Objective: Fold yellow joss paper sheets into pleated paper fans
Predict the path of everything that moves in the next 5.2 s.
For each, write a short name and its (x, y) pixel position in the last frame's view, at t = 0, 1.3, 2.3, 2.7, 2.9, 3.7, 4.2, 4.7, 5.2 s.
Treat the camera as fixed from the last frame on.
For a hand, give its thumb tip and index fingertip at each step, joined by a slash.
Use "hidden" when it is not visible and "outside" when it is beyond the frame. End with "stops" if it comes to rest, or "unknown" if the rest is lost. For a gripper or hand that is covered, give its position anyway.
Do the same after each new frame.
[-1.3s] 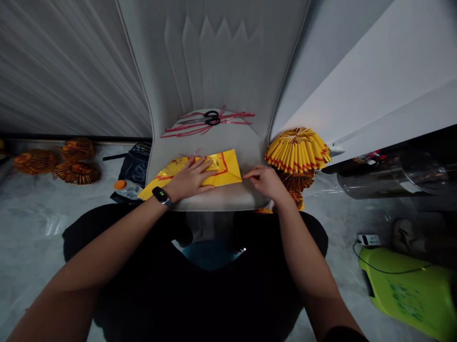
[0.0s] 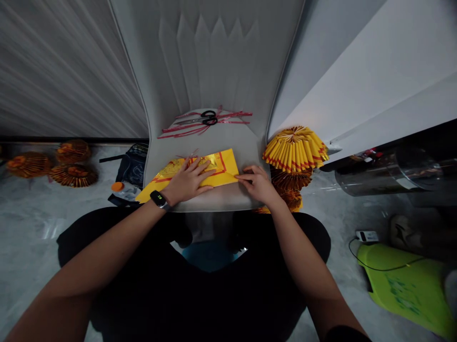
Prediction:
left hand: (212, 187)/(215, 171) (211, 185)/(210, 166) (209, 181)/(202, 158) (211, 180)/(214, 172) (213, 170)/(214, 170) (166, 169)/(169, 159) (212, 167)/(216, 152) (208, 170)/(213, 162) (208, 172)/(209, 170)
right hand: (241, 180)/(234, 177) (223, 194)/(234, 179) (211, 196)/(229, 173) (224, 180)/(229, 175) (220, 176)/(225, 176) (183, 203)/(182, 175) (181, 211)/(180, 188) (232, 168)/(228, 161) (223, 181)/(219, 177)

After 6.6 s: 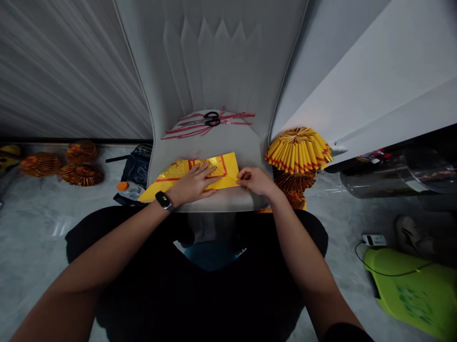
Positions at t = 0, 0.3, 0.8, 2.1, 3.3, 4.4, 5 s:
left hand: (216, 191)/(221, 178) (216, 191)/(221, 179) (208, 192)/(217, 176) (210, 189)/(217, 176) (211, 186)/(212, 170) (223, 186)/(224, 173) (183, 182)/(176, 161)
right hand: (236, 182)/(238, 180) (237, 182)/(239, 180) (237, 183)/(237, 181) (220, 191)/(212, 188) (237, 195)/(234, 186) (243, 169)/(239, 163) (202, 185)/(197, 171)

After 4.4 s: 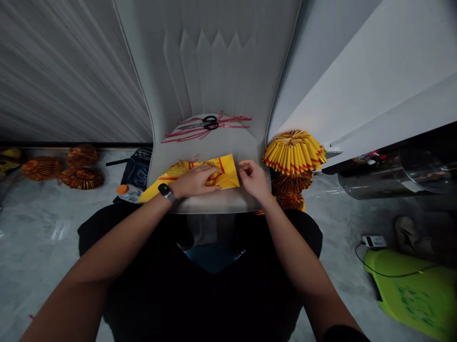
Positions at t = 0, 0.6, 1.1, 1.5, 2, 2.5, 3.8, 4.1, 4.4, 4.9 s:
left hand: (221, 188)/(222, 175) (182, 184)/(176, 164) (178, 188)/(178, 177) (192, 187)/(196, 173) (193, 197)/(196, 170) (210, 192)/(212, 170) (210, 192)/(212, 174) (210, 192)/(213, 177) (198, 175)/(208, 163) (204, 171)/(213, 167)
right hand: (241, 171)/(237, 165) (201, 186)/(196, 173) (182, 204)/(178, 185) (222, 165)/(218, 154) (227, 168)/(222, 164) (223, 188)/(214, 185) (226, 190)/(219, 187) stops

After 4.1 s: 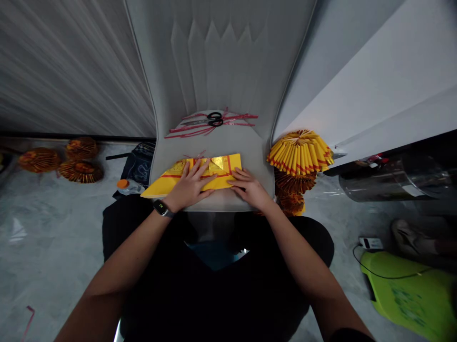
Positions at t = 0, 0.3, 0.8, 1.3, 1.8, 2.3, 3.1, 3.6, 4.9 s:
left hand: (213, 189)/(216, 175) (201, 172)/(212, 161) (208, 169)/(217, 165) (209, 172)/(216, 171) (215, 176)/(218, 167) (215, 177)/(217, 165) (216, 177)/(214, 163) (216, 177)/(211, 159) (217, 183)/(207, 159)
right hand: (231, 188)/(225, 183) (232, 188)/(225, 185) (233, 188)/(224, 186) (232, 188)/(225, 186) (232, 187)/(225, 187) (232, 188)/(225, 188) (232, 188)/(225, 188) (232, 188)/(225, 188) (221, 188)/(217, 178)

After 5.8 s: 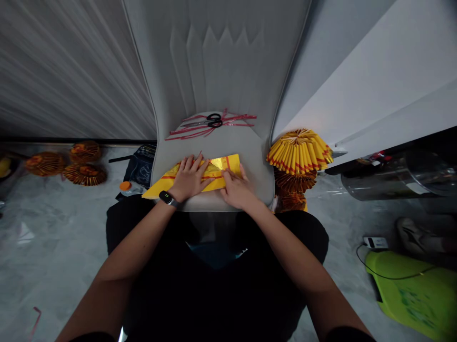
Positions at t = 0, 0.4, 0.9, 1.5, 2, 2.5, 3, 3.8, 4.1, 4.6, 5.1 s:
left hand: (214, 178)/(208, 160) (214, 178)/(208, 160) (215, 180)/(218, 167) (221, 189)/(227, 182) (218, 180)/(212, 162) (216, 178)/(213, 164) (217, 184)/(224, 174) (221, 187)/(235, 174) (221, 188)/(234, 181) (200, 159)/(202, 165) (179, 170)/(179, 158)
right hand: (223, 188)/(221, 176) (241, 201)/(238, 190) (255, 179)/(248, 175) (233, 180)/(236, 183) (235, 183)/(238, 188) (219, 186)/(222, 178) (228, 172)/(228, 174) (237, 183)/(237, 178) (235, 184)/(237, 178) (209, 186)/(202, 177) (206, 183)/(205, 173)

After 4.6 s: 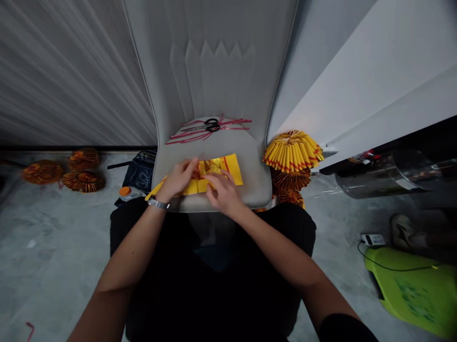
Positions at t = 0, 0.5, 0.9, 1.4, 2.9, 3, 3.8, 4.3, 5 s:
left hand: (199, 160)/(202, 167) (179, 172)/(179, 160) (209, 182)/(208, 171) (205, 183)/(202, 168) (213, 192)/(209, 172) (213, 192)/(209, 172) (224, 176)/(218, 162) (225, 180)/(219, 163) (222, 180)/(213, 163)
right hand: (209, 186)/(202, 178) (206, 184)/(205, 175) (229, 163)/(228, 152) (230, 165)/(229, 155) (228, 168)/(228, 169) (227, 170)/(226, 172) (230, 170)/(233, 166) (228, 169)/(232, 174) (228, 170)/(233, 171)

